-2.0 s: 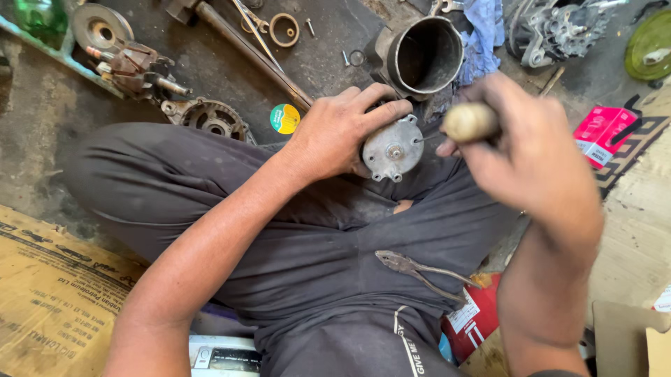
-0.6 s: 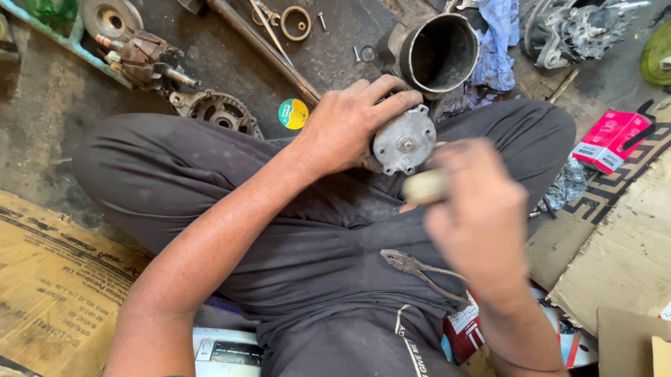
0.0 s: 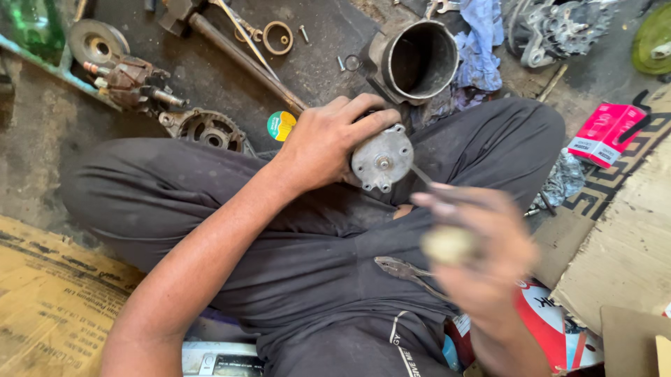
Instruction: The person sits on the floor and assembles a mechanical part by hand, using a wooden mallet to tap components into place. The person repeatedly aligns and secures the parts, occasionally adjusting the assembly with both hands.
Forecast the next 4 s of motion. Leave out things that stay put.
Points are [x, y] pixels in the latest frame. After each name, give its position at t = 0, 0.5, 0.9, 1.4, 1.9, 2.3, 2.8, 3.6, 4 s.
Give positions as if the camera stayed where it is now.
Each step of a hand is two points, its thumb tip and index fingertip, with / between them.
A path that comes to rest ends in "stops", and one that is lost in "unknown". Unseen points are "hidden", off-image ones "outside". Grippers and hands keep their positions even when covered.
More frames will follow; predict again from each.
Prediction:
round silver motor end cap: [383, 159] [388, 156] [393, 153] [393, 138] [395, 142] [392, 144] [404, 138] [402, 133] [405, 129]
awl with wooden handle: [449, 245] [480, 218] [475, 188] [554, 194] [512, 167] stops
left hand: [359, 169]/[396, 113] [360, 178]/[400, 113] [364, 177]/[404, 110] [373, 171]/[396, 96] [378, 167]/[403, 102] [371, 135]/[397, 94] [382, 162]/[406, 95] [386, 162]/[403, 91] [389, 163]/[410, 91]
right hand: [432, 226]/[443, 203] [460, 188]/[470, 195] [467, 181]/[464, 170] [539, 193]/[561, 161] [408, 233]/[447, 189] [370, 168]/[406, 101] [376, 161]/[419, 100] [392, 171]/[441, 114] [415, 297]/[430, 252]

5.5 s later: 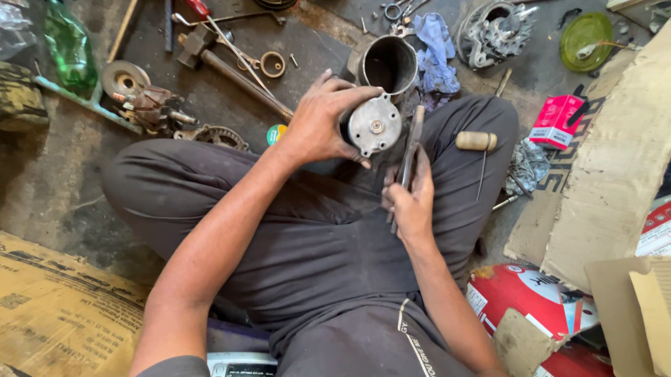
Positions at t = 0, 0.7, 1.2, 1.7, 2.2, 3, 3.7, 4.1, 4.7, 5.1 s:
round silver motor end cap: [374, 125] [380, 100] [381, 90] [277, 107] [344, 103] [293, 116] [324, 95] [310, 94] [303, 96] [283, 95]
dark motor body with brush plate: hidden hidden [364, 157] [341, 154] [378, 149] [340, 145] [362, 136] [350, 139] [350, 135] [345, 139]
metal pliers: [409, 157] [416, 158] [399, 149] [389, 121] [423, 130] [376, 102] [399, 126] [390, 146] stops
left hand: [365, 165]/[379, 87] [381, 153]/[376, 64] [397, 134]/[375, 56] [287, 100]/[271, 92] [365, 108]/[338, 98] [313, 113]/[288, 114] [354, 109]/[287, 84] [345, 108]/[289, 83] [334, 110]/[293, 85] [299, 107]/[282, 91]
right hand: [389, 187]/[409, 139] [393, 191]/[409, 140] [360, 154]/[400, 111] [354, 149]/[403, 104] [391, 148]/[436, 102] [354, 135]/[388, 89] [376, 125]/[389, 109] [343, 166]/[381, 114] [350, 162]/[384, 126] [348, 170]/[379, 119]

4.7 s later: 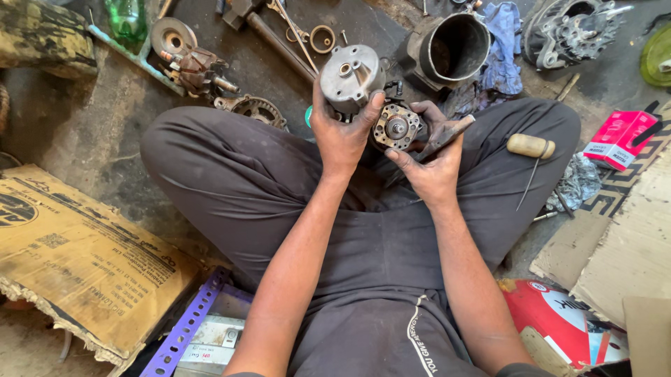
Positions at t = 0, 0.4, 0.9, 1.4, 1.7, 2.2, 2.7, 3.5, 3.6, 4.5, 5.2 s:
round silver motor end cap: [351, 76] [329, 74] [329, 78] [327, 89] [331, 101] [335, 115] [344, 119] [349, 122] [348, 121] [345, 104] [368, 106]
dark motor body with brush plate: [396, 126] [391, 129] [393, 141] stops
metal pliers: [440, 140] [438, 142] [423, 261] [418, 264] stops
hollow finned metal cylinder: [451, 50] [451, 50] [451, 50] [451, 50] [451, 50] [451, 50] [451, 50] outside outside outside outside
blue rag: [502, 50] [502, 50] [502, 50] [502, 50] [502, 50] [502, 50] [502, 50] [502, 50] [502, 50] [498, 100] [524, 75]
left hand: [382, 96]/[343, 64] [345, 88]/[328, 68] [357, 88]/[326, 70] [356, 97]/[320, 77] [362, 110]/[322, 89] [374, 129]/[321, 101] [383, 131]/[325, 105] [389, 136]/[330, 105] [387, 135]/[329, 104] [384, 119]/[332, 91] [406, 121]/[348, 88]
right hand: [389, 153]/[431, 120] [386, 161]/[427, 111] [417, 271]/[432, 259] outside [454, 12]/outside [504, 69]/[504, 47] [489, 69]/[509, 22] outside outside [519, 100]/[513, 84] outside

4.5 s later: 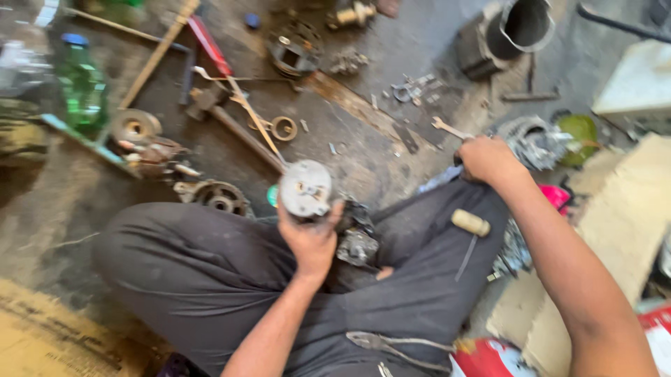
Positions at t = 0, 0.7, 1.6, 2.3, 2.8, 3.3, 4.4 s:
round silver motor end cap: [306, 188] [327, 193] [331, 192] [326, 179] [317, 164] stops
blue rag: [442, 179] [457, 165] stops
round black alternator cover: [295, 48] [290, 47] [341, 99] stops
small metal bushing: hidden hidden hidden [472, 158] [391, 231] [382, 230] [381, 226]
left hand: [342, 203]/[293, 176] [362, 208]/[308, 175] [366, 208]/[311, 175] [361, 193]/[307, 165] [354, 177]/[302, 156] stops
right hand: [461, 174]/[455, 159] [271, 72]/[287, 29] [270, 2]/outside [476, 166]/[473, 152] [393, 239]/[396, 228] [388, 238]/[387, 227] [386, 237]/[386, 228]

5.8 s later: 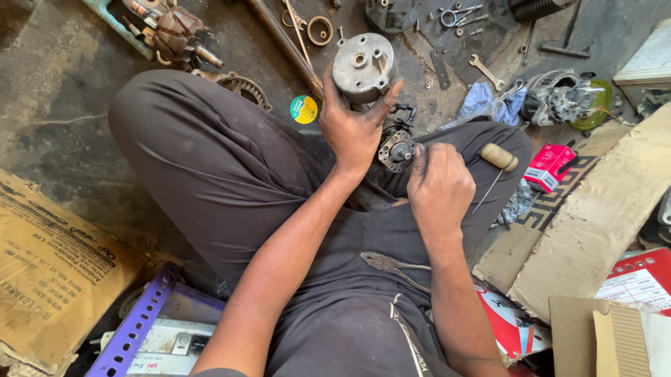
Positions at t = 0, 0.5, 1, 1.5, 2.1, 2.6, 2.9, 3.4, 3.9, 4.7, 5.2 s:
round silver motor end cap: [364, 66] [363, 67] [361, 66] [358, 66] [356, 72] [353, 74] [359, 73] [360, 74] [363, 73] [443, 182] [416, 164]
left hand: [402, 86]/[342, 57] [401, 88]/[343, 59] [399, 86]/[343, 59] [394, 86]/[340, 58] [391, 91]/[339, 60] [388, 93]/[337, 61] [394, 94]/[340, 60] [395, 94]/[342, 60] [397, 94]/[342, 60] [395, 81]/[361, 74] [378, 105]/[373, 79]
right hand: [417, 148]/[429, 156] [415, 154]/[427, 160] [411, 163]/[428, 136] [430, 154]/[435, 142] [467, 35]/[479, 29] [486, 35]/[499, 17] [507, 48]/[511, 35] [474, 26]/[489, 13] [469, 17]/[476, 3] [441, 200]/[458, 155] [407, 183]/[431, 140]

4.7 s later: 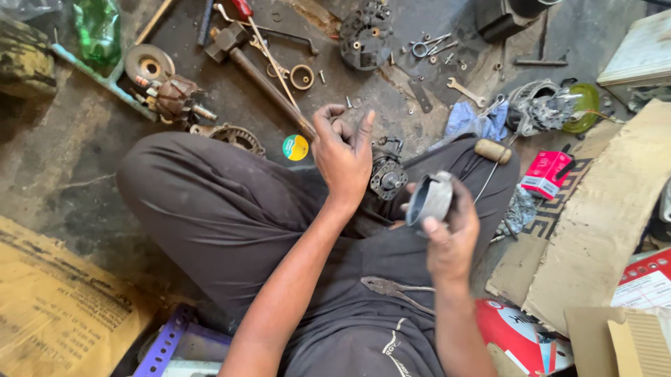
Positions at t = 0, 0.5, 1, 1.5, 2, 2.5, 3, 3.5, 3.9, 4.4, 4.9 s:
round silver motor end cap: [431, 202] [403, 188] [398, 175] [396, 170] [388, 166] [387, 165] [388, 163] [396, 165] [391, 166] stops
dark motor body with brush plate: [387, 175] [372, 164] [372, 154] [365, 152] [360, 152] [358, 152] [358, 151] [370, 156] [364, 151] [360, 153] [357, 156]
left hand: [372, 114]/[341, 111] [361, 137]/[353, 114] [356, 147]/[373, 129] [358, 147]/[371, 130] [354, 147]/[370, 133] [355, 148]/[370, 131] [359, 146]/[369, 131] [375, 143]/[386, 114] [369, 137]/[368, 119] [362, 137]/[366, 120] [361, 139]/[366, 123]
right hand: [428, 221]/[443, 174] [394, 207]/[416, 163] [374, 202]/[425, 146] [371, 194]/[415, 142] [364, 189]/[411, 138] [359, 189]/[409, 137] [367, 193]/[405, 130] [381, 197]/[408, 134] [375, 198]/[403, 135] [377, 199]/[394, 129] [384, 203]/[388, 134]

